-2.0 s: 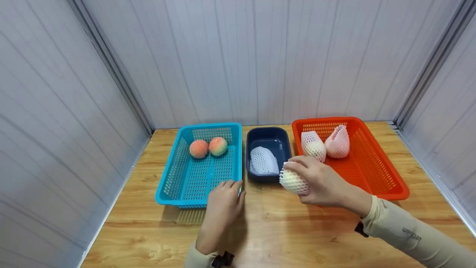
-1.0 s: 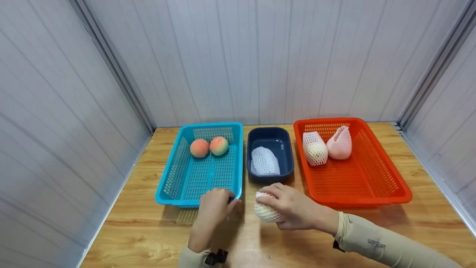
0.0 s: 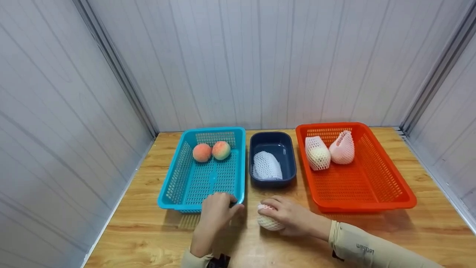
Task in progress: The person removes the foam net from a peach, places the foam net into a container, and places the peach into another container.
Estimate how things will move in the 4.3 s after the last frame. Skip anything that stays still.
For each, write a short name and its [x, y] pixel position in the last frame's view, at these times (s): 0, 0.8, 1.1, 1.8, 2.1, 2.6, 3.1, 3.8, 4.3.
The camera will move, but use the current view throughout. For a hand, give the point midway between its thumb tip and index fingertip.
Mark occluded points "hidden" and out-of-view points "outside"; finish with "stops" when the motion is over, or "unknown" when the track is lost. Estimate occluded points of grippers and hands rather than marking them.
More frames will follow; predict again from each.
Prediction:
pink-orange peach: [271, 218] [269, 218] [270, 222] [269, 223] [271, 223] [270, 222] [270, 223] [265, 227] [279, 219]
white foam net: [270, 217] [270, 218] [272, 221] [275, 223] [277, 223] [275, 223] [274, 223] [266, 227] [278, 218]
left hand: [237, 207] [238, 206] [238, 206] [246, 206] [258, 217] [257, 216] [254, 212] stops
right hand: [265, 221] [266, 218] [268, 219] [277, 217] [282, 219] [279, 221] [272, 220] [266, 225] [278, 217]

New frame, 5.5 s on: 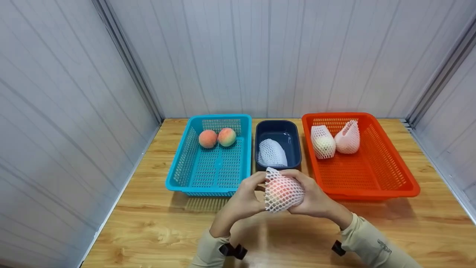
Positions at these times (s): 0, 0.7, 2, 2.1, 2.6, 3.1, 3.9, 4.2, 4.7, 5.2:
pink-orange peach: [283, 192] [277, 193] [261, 192] [260, 191] [256, 190] [255, 190] [244, 186] [233, 177] [220, 158] [214, 156]
white foam net: [283, 191] [285, 193] [298, 196] [299, 195] [301, 196] [302, 194] [301, 164] [295, 158] [285, 141] [282, 132]
left hand: [276, 191] [273, 192] [259, 192] [258, 190] [259, 188] [257, 190] [246, 183] [237, 176] [223, 157] [217, 154]
right hand: [279, 191] [282, 191] [300, 196] [302, 195] [302, 196] [302, 193] [310, 165] [302, 158] [289, 143] [284, 135]

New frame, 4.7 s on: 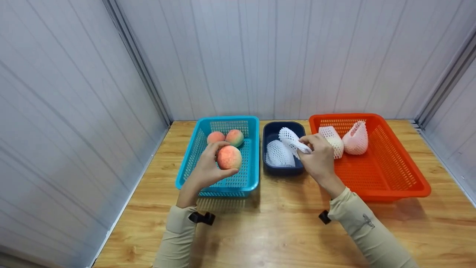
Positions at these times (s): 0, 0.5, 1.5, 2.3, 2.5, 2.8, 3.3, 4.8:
pink-orange peach: [229, 158] [224, 157] [225, 159] [225, 163] [225, 163] [226, 162] [230, 162] [218, 148]
white foam net: [293, 141] [290, 133] [282, 149] [281, 153] [281, 153] [287, 153] stops
left hand: [232, 157] [226, 155] [228, 157] [227, 160] [227, 162] [229, 161] [232, 161] [218, 146]
right hand: [297, 143] [292, 136] [284, 148] [272, 158] [273, 159] [270, 167] [273, 174] [276, 177]

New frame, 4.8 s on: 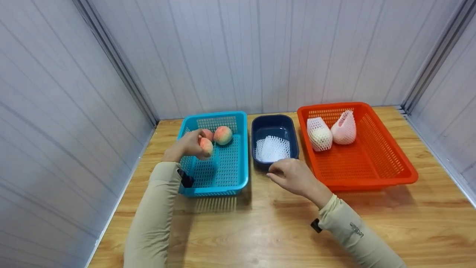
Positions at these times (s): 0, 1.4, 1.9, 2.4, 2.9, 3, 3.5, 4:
left hand: [205, 145] [202, 148] [201, 150] [200, 147] [201, 149] [208, 152] [237, 168] [257, 173]
right hand: [266, 173] [281, 194] [280, 195] [280, 195] [283, 196] [283, 196] [288, 199] [298, 201]

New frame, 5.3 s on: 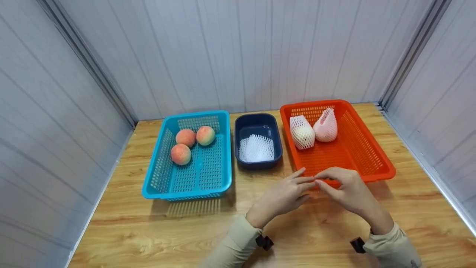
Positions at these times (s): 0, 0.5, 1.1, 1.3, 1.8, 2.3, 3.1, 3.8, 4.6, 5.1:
pale peach in white foam net: [302, 132] [302, 132] [302, 132] [302, 132] [302, 132] [302, 132] [298, 134] [298, 129] [303, 134] [315, 142]
left hand: [312, 188] [307, 181] [306, 182] [306, 181] [305, 179] [305, 180] [307, 180] stops
right hand: [313, 181] [318, 182] [313, 140] [305, 129] [296, 118] [294, 121] [291, 130] [294, 122] [297, 129] [308, 138]

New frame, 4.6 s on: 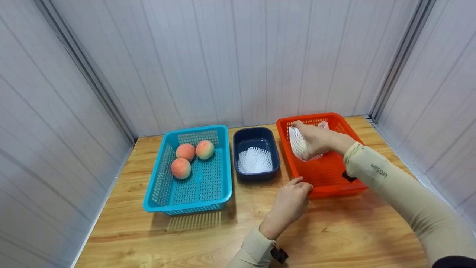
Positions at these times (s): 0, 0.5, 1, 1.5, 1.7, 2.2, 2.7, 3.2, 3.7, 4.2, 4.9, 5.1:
pale peach in white foam net: [300, 143] [311, 150] [315, 163] [307, 170] [304, 175] [278, 184] [263, 197] [258, 202] [257, 205] [259, 204] [264, 203] [264, 202]
left hand: [306, 190] [308, 190] [298, 189] [264, 182] [244, 183] [224, 194] stops
right hand: [293, 140] [304, 148] [308, 162] [302, 171] [299, 178] [277, 184] [263, 198] [261, 203] [260, 206] [259, 205] [263, 205] [264, 203]

